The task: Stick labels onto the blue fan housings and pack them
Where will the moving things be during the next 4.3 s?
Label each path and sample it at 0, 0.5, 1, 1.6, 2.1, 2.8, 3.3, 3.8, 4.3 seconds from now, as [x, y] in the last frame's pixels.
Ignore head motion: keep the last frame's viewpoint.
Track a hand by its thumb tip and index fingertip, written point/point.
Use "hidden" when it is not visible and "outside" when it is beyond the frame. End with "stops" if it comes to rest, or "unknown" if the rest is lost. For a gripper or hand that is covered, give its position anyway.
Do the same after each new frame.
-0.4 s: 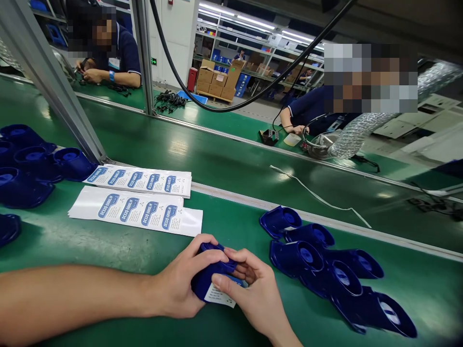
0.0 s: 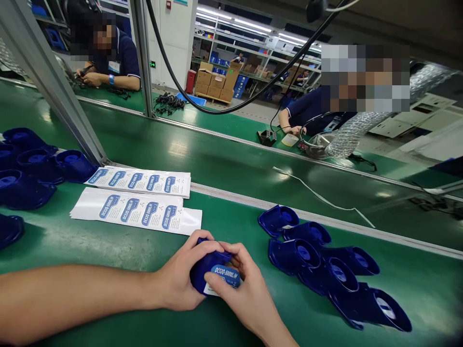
blue plastic fan housing: [208, 270] [212, 237] [210, 247] [208, 256] [210, 252] [210, 262] stops
blue and white product label: [223, 280] [227, 238] [223, 252] [221, 264] [221, 255] [217, 264] stops
left hand: [209, 288]/[226, 252] [216, 281]/[203, 223] [214, 267]/[202, 219] [213, 276]/[209, 242] [212, 273]/[211, 234] [212, 278]/[216, 250] [215, 280]/[220, 253] [212, 276]/[220, 254] [212, 276]/[220, 255]
right hand: [208, 275]/[217, 250] [210, 276]/[227, 234] [215, 272]/[221, 234] [211, 283]/[217, 248] [213, 276]/[217, 245] [212, 282]/[217, 249] [215, 282]/[219, 253] stops

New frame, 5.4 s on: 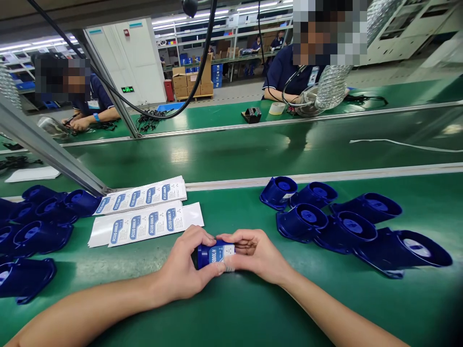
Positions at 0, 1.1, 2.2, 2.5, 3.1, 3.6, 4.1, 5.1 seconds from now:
blue plastic fan housing: [213, 255] [215, 257] [218, 267] [220, 267] [221, 272] [221, 271] [221, 275] [214, 258]
blue and white product label: [221, 255] [222, 258] [224, 272] [226, 270] [227, 282] [227, 280] [222, 287] [210, 268]
left hand: [224, 268]/[215, 252] [214, 235]/[219, 226] [206, 256]/[214, 231] [207, 262]/[215, 235] [214, 272]/[220, 240] [214, 265]/[218, 240] [199, 264]/[207, 232] [205, 259]/[211, 232]
right hand: [225, 261]/[226, 247] [216, 276]/[217, 246] [212, 287]/[205, 249] [209, 293]/[207, 260] [210, 272]/[214, 262] [224, 269]/[214, 251] [228, 261]/[212, 249] [223, 264]/[219, 222]

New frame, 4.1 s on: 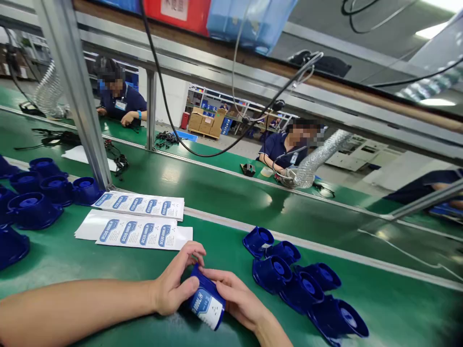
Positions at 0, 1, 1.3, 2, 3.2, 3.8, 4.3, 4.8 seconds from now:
blue plastic fan housing: [206, 297] [204, 281] [203, 276] [207, 274] [208, 278] [207, 268] [233, 255] [248, 253]
blue and white product label: [206, 307] [198, 288] [194, 281] [197, 278] [208, 282] [210, 267] hidden hidden
left hand: [195, 279]/[205, 253] [200, 276]/[205, 255] [203, 270]/[203, 250] [205, 290]/[205, 244] [202, 291]/[213, 255] [206, 285]/[208, 240] [207, 311]/[218, 276] [150, 277]/[160, 246]
right hand: [216, 285]/[199, 272] [213, 286]/[211, 250] [206, 280]/[215, 249] [209, 279]/[215, 249] [214, 269]/[212, 250] [200, 305]/[226, 245] [230, 260]/[234, 238] [183, 242]/[178, 235]

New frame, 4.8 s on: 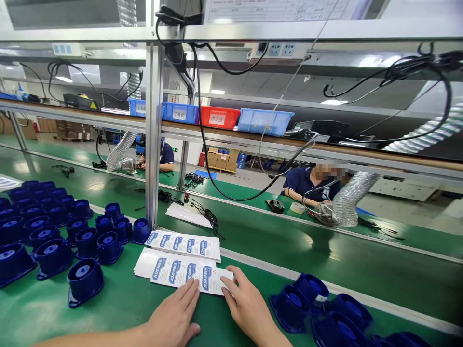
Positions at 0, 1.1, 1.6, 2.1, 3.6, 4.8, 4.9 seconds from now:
blue plastic fan housing: [85, 281] [85, 281] [144, 295] [237, 316] [227, 326] [218, 325] [218, 326]
blue and white product label: [210, 279] [254, 264] [237, 268] [254, 271] [272, 267] [248, 316] [246, 317]
right hand: [228, 288]/[221, 280] [257, 290]/[257, 271] outside/[245, 283] [263, 307]/[258, 276] [263, 306]/[280, 279] [257, 313]/[261, 324] [255, 314]/[259, 327]

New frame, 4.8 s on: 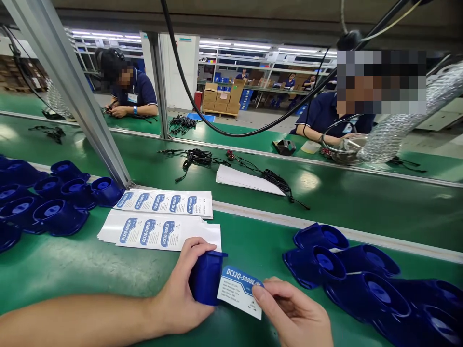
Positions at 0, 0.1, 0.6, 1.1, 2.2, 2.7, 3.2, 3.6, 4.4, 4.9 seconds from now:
blue plastic fan housing: [207, 277] [207, 277] [209, 280] [209, 280] [209, 280] [210, 280] [210, 281] [210, 279] [209, 279] [212, 288]
blue and white product label: [240, 291] [238, 292] [231, 294] [230, 295] [229, 295] [228, 295] [228, 295] [228, 293] [227, 295] [233, 302]
left hand: [211, 296]/[217, 249] [211, 297]/[217, 249] [214, 303]/[221, 252] [212, 304]/[220, 250] [213, 305]/[220, 251] [212, 306]/[220, 251] [211, 306]/[220, 250] [212, 305]/[220, 252] [213, 303]/[220, 255] [217, 311]/[227, 262]
right hand: [253, 288]/[257, 297] [250, 288]/[254, 299] [241, 288]/[246, 302] [240, 286]/[246, 301] [238, 287]/[245, 300] [237, 285]/[244, 300] [237, 285]/[244, 300] [237, 286]/[244, 299] [237, 288]/[243, 302] [232, 282]/[234, 258]

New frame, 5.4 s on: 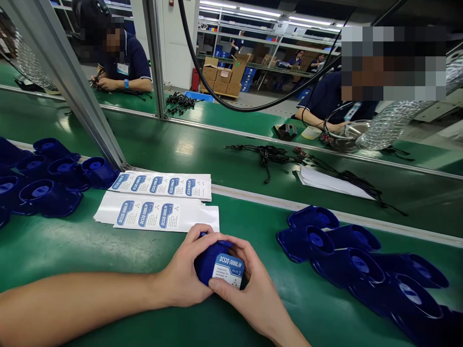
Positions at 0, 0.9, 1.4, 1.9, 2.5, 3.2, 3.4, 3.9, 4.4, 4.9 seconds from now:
blue plastic fan housing: [215, 264] [213, 262] [218, 268] [219, 239] [224, 256] [221, 260] [222, 265] [221, 271] [215, 268] [216, 271]
blue and white product label: [228, 272] [226, 272] [228, 282] [233, 237] [234, 259] [229, 264] [230, 266] [229, 275] [223, 275] [224, 276]
left hand: [216, 280]/[231, 241] [217, 282]/[231, 247] [223, 285]/[235, 257] [224, 273]/[207, 222] [218, 276]/[221, 235] [218, 277]/[228, 245] [223, 281]/[229, 254] [225, 291]/[222, 264] [217, 291]/[220, 261] [219, 293]/[221, 265]
right hand: [213, 276]/[223, 239] [212, 272]/[226, 245] [220, 272]/[238, 257] [213, 274]/[224, 233] [223, 279]/[228, 250] [223, 279]/[226, 246] [223, 281]/[225, 249] [224, 293]/[227, 256] [220, 291]/[223, 257] [222, 297]/[224, 261]

